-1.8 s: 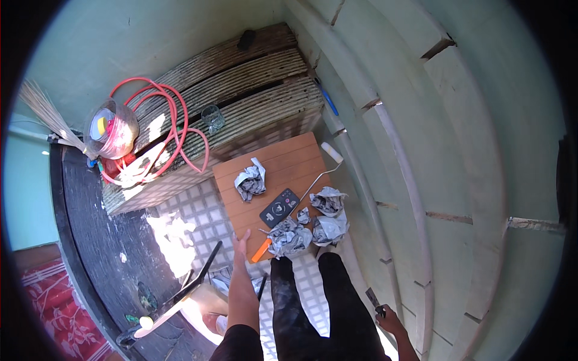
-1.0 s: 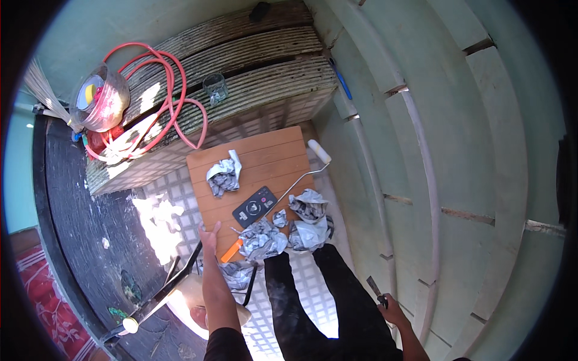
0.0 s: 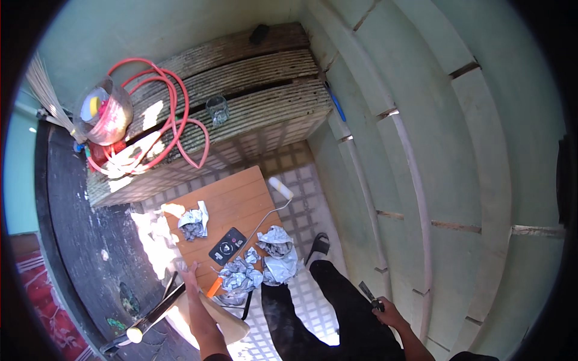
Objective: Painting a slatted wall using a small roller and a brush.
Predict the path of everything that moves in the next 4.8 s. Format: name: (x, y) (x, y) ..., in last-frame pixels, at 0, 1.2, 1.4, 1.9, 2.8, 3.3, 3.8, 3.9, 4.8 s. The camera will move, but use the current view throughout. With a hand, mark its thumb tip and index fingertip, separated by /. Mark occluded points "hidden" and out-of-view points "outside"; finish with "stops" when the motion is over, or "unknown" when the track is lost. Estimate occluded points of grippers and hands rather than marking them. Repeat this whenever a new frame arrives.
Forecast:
black-handled paint scraper: (373, 299) (434, 290) (442, 282) (442, 230) (456, 213) (434, 176) (399, 205) (398, 206) (398, 214)
left hand: (193, 265)/(181, 264) (445, 253)/(473, 238) (456, 226)/(486, 216) (365, 166)/(372, 134) (431, 87)/(449, 65) (286, 192)/(283, 175) (277, 230)/(270, 223) (275, 225)/(269, 221) (252, 240)/(251, 238)
right hand: (372, 310)/(374, 302) (435, 299)/(436, 289) (443, 292)/(443, 280) (442, 242)/(440, 224) (458, 235)/(458, 208) (443, 201)/(439, 173) (408, 218)/(400, 199) (409, 220)/(401, 202) (410, 228)/(401, 212)

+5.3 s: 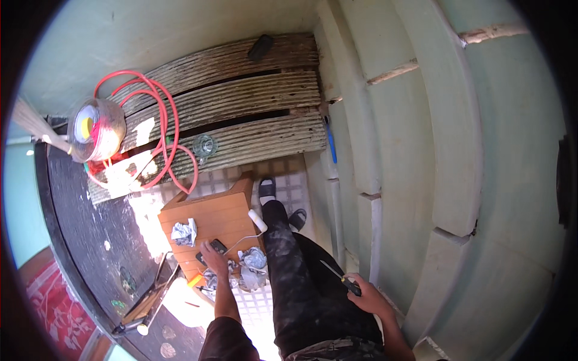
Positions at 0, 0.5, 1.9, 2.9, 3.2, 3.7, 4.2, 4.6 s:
black-handled paint scraper: (344, 281) (340, 277) (333, 272) (363, 217) (356, 206) stops
left hand: (217, 251)/(208, 241) (218, 261)/(207, 246) (234, 222)/(223, 204) (359, 203)/(356, 203) (354, 192)/(352, 194) (354, 186)/(351, 191) stops
right hand: (350, 294)/(348, 277) (344, 291)/(342, 276) (336, 289)/(337, 271) (358, 234)/(360, 218) (356, 223)/(355, 207) (357, 219)/(360, 198) (354, 222)/(355, 204) (357, 219)/(357, 199)

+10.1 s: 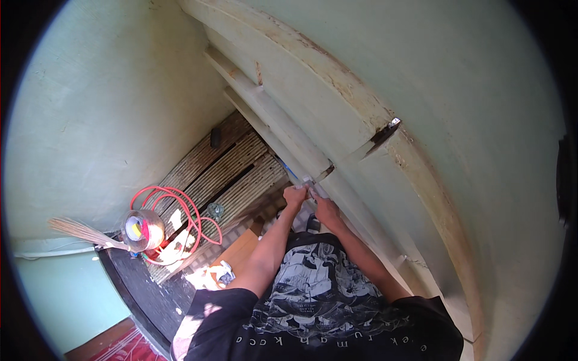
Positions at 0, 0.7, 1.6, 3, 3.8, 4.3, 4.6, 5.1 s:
right hand: (319, 206)/(311, 189) (320, 206)/(314, 193) (317, 202)/(311, 190) (318, 205)/(312, 194) (313, 194)/(310, 188) (318, 201)/(312, 184) stops

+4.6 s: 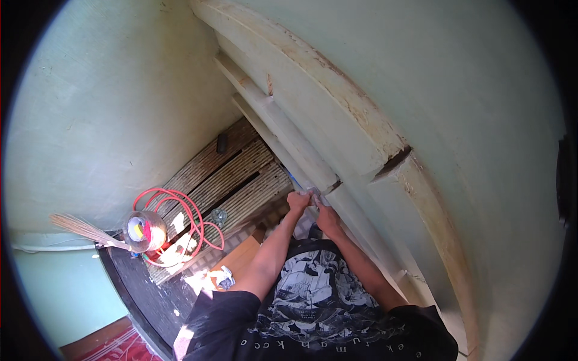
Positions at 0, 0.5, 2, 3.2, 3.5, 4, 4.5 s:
right hand: (321, 214)/(317, 195) (323, 216)/(317, 196) (321, 211)/(319, 203) (319, 209)/(315, 196) (320, 210)/(318, 196) (320, 208)/(317, 194) (316, 212)/(317, 211)

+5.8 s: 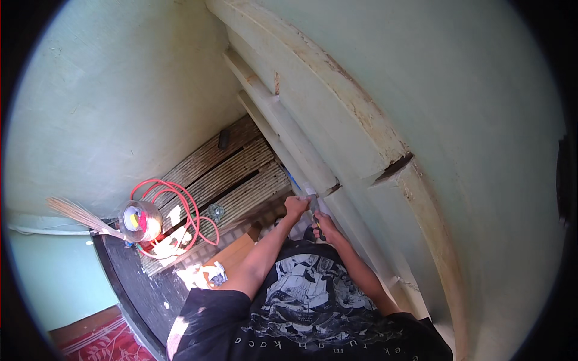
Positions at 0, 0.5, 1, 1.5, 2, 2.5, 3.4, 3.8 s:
black-handled paint scraper: (315, 218) (316, 217) (315, 217) (313, 206) (309, 202) (307, 202) (311, 203) (313, 204)
right hand: (316, 211)/(312, 217) (316, 209)/(313, 217) (317, 210)/(313, 218) (314, 215)/(313, 206) (315, 210)/(311, 203) stops

